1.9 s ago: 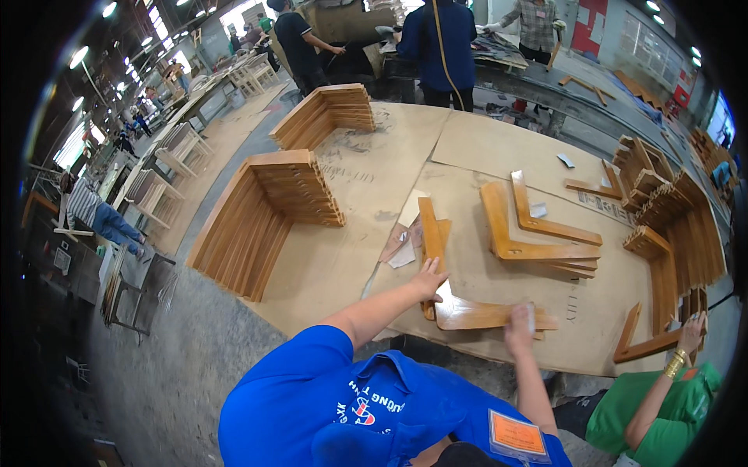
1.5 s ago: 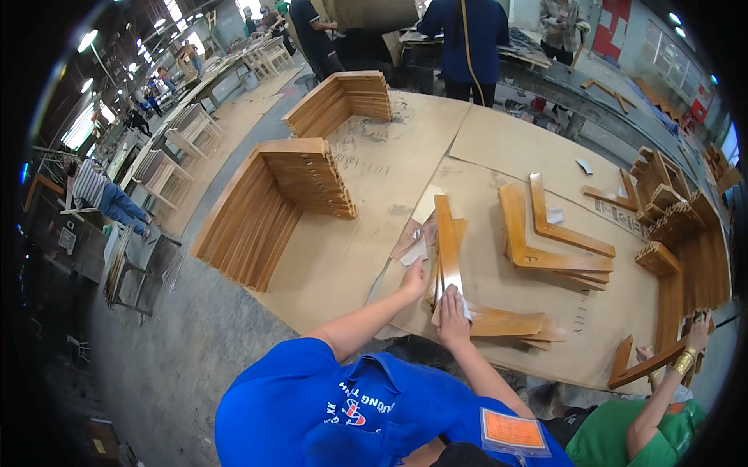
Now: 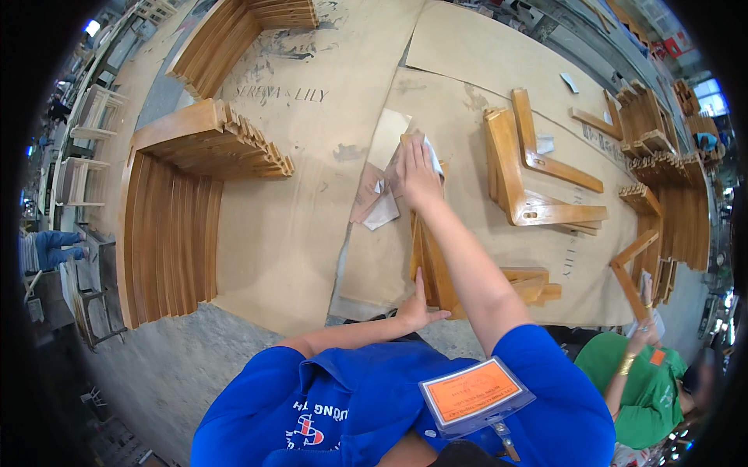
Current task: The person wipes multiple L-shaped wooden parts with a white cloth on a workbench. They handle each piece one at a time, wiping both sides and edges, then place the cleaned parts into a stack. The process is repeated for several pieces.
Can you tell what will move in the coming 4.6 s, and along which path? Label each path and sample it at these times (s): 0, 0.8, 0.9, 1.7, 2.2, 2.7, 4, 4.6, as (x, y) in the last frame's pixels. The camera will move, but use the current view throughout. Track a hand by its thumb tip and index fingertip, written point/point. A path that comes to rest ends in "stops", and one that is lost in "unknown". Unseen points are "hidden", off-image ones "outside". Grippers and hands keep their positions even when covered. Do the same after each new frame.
white cloth: (430, 156) (436, 179) (433, 154) (455, 311) (486, 343) (493, 305) (466, 293) (442, 300)
L-shaped varnished wooden part: (437, 278) (443, 287) (444, 285) (444, 281) (479, 305) (238, 212) (141, 143) (126, 156)
left hand: (447, 316)/(414, 269) (448, 319)/(415, 272) (446, 317)/(415, 272) (430, 264)/(452, 244) (454, 310)/(465, 276) (239, 315)/(217, 254) (144, 176)/(125, 168) (441, 256)/(453, 249)
right hand: (404, 169)/(411, 145) (406, 189)/(410, 162) (406, 169)/(410, 144) (436, 332)/(437, 307) (483, 351)/(483, 340) (491, 313)/(489, 296) (463, 300)/(460, 284) (440, 313)/(438, 281)

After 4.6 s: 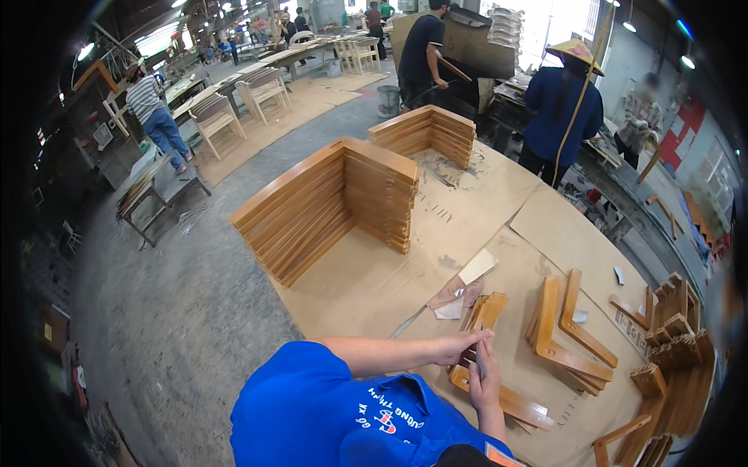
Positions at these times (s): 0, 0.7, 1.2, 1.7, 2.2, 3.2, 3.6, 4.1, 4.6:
white cloth: (477, 356) (499, 391) (495, 400) (495, 398) (530, 422) (543, 428) (543, 432) (500, 409) (462, 393)
L-shaped varnished wooden part: (467, 379) (476, 381) (462, 376) (460, 375) (455, 370) hidden hidden (450, 365) (452, 365)
left hand: (487, 332)/(493, 340) (486, 380)/(483, 380) (434, 375)/(469, 352) (437, 376)/(467, 354) (432, 377)/(463, 348) unknown
right hand: (471, 366)/(481, 341) (486, 404)/(498, 385) (475, 410)/(486, 391) (471, 405)/(480, 384) (511, 413)/(525, 403) (528, 413)/(542, 412) (526, 420)/(543, 417) (479, 408)/(492, 391) (441, 396)/(451, 380)

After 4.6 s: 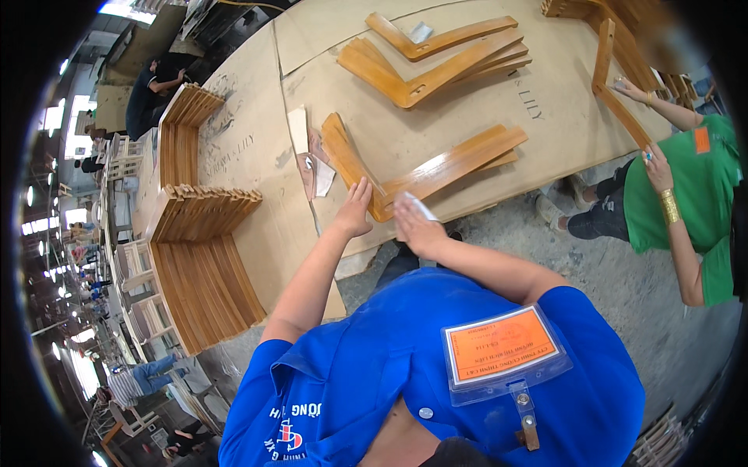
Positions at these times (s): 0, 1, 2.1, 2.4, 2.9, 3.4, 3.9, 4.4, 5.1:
white cloth: (418, 207) (521, 145) (540, 186) (494, 187) (468, 200) (463, 208) (454, 200) (471, 229) (445, 187)
L-shaped varnished wooden part: (400, 190) (424, 177) (376, 155) (393, 154) stops
left hand: (366, 226)/(367, 184) (414, 200)/(404, 170) (331, 154)/(345, 152) (359, 159)/(371, 168) (374, 165)/(357, 151) (382, 186)/(367, 170) (382, 183)/(367, 168) stops
right hand: (409, 231)/(397, 211) (489, 158)/(500, 139) (528, 192)/(537, 165) (470, 206)/(473, 174) (446, 214)/(448, 190) (431, 215)/(440, 194) (427, 207)/(434, 187) (442, 241)/(450, 219) (420, 202)/(425, 177)

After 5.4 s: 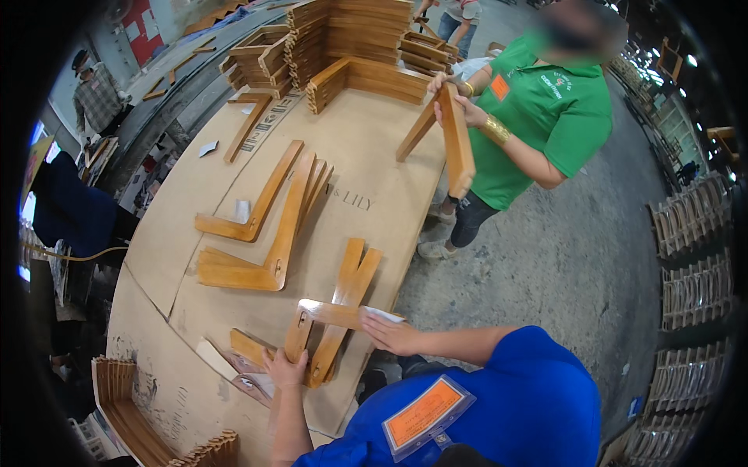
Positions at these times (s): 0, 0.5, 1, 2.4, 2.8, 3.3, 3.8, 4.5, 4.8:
white cloth: (383, 315) (344, 305) (427, 291) (344, 247) (338, 244) (335, 235) (346, 241) (371, 332) (346, 332)
L-shaped varnished wooden part: (300, 325) (300, 325) (301, 322) (343, 342) (343, 344) (343, 345) (343, 345) (339, 344) (333, 344)
left hand: (305, 354)/(283, 350) (304, 354)/(282, 349) (308, 338)/(299, 333) (344, 359)/(317, 336) (344, 359)/(317, 336) (342, 360)/(316, 337) (341, 361)/(317, 338) (342, 358)/(316, 336) (333, 357)/(311, 334)
right hand: (374, 340)/(363, 324) (339, 332)/(326, 315) (421, 320)/(409, 300) (346, 285)/(330, 271) (341, 280)/(323, 266) (335, 267)/(320, 248) (346, 268)/(329, 252) (384, 354)/(362, 350) (353, 355)/(329, 346)

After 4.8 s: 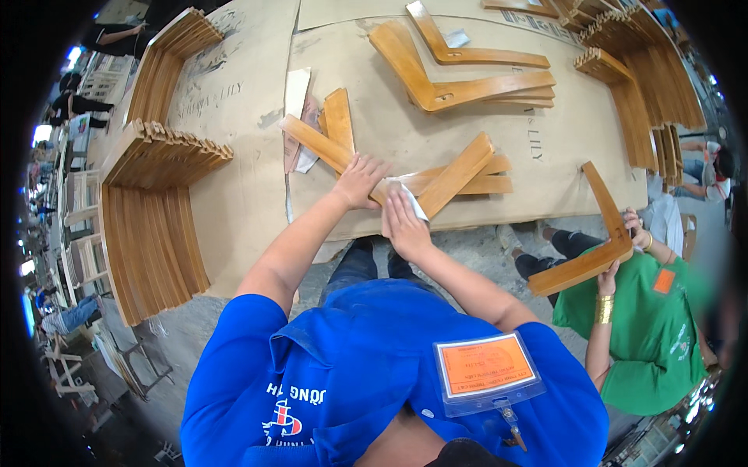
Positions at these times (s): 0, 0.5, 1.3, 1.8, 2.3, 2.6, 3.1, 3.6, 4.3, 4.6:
white cloth: (410, 201) (377, 178) (411, 207) (379, 178) (330, 144) (315, 133) (308, 129) (381, 172) (507, 205) (499, 196)
L-shaped varnished wooden part: (389, 194) (398, 207) (382, 195) (398, 204) (391, 196) (396, 196) (400, 204) (404, 213) (406, 206) (327, 166)
left hand: (377, 201)/(388, 168) (286, 132)/(271, 125) (293, 131)/(287, 123) (284, 125)/(293, 124) (269, 121)/(296, 126) (272, 119)/(293, 126) (275, 117)/(289, 123) (292, 123)/(293, 122) (378, 213)/(382, 183) (310, 225)/(311, 186)
right hand: (390, 219)/(387, 192) (359, 202)/(357, 177) (386, 224)/(386, 201) (356, 197)/(354, 172) (307, 165)/(305, 139) (300, 155)/(297, 130) (295, 153)/(290, 129) (360, 196)/(363, 171) (499, 205)/(517, 187) (490, 197)/(505, 178)

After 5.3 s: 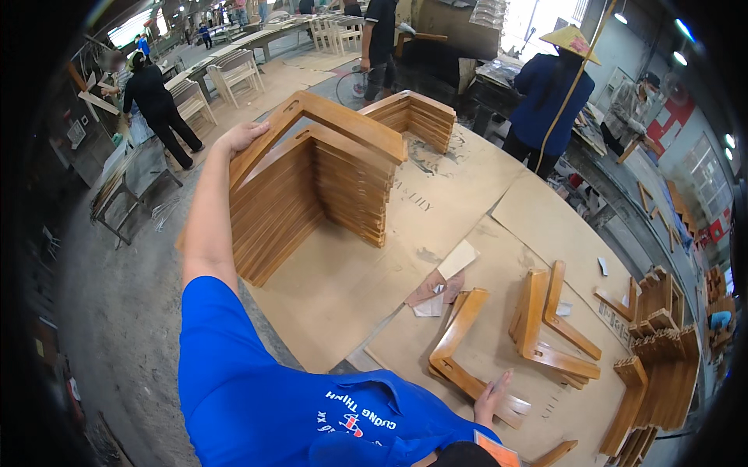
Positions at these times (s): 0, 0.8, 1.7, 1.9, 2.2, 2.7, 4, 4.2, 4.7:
white cloth: (498, 384) (484, 406) (434, 361) (484, 396) (450, 372) (479, 396) (511, 425) (492, 409) (468, 393)
L-shaped varnished wooden part: (286, 114) (332, 143) (324, 140) stops
left hand: (271, 124)/(270, 132) (327, 138)/(315, 115) (427, 348)/(450, 336) (408, 349)/(445, 330) (409, 352)/(444, 328) (412, 345)/(447, 326) (411, 354)/(448, 329) (410, 352)/(448, 327) unknown
right hand: (491, 384)/(506, 372) (460, 408)/(475, 393) (417, 370)/(423, 355) (464, 397)/(476, 386) (431, 375)/(442, 361) (456, 395)/(473, 385) (487, 408)/(504, 405) (479, 402)/(497, 399) (460, 394)/(474, 384)

